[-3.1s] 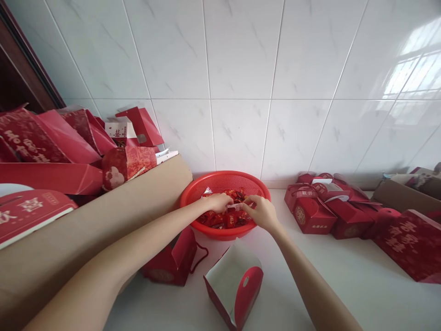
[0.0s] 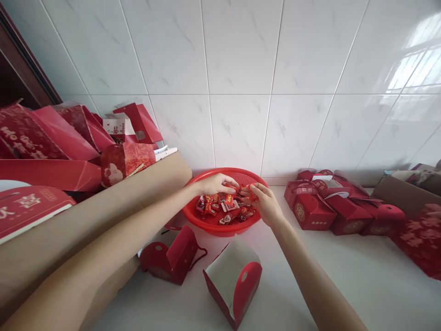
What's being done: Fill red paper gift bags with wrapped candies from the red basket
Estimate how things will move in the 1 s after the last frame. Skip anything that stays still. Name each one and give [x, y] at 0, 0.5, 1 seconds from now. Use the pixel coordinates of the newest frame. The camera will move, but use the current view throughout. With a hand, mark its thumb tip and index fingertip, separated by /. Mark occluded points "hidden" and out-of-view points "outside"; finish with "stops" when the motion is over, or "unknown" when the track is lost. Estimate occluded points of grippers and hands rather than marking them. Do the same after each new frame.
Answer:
left hand: [237, 194]/[239, 189] [229, 200]/[235, 197] [211, 209]/[213, 208]

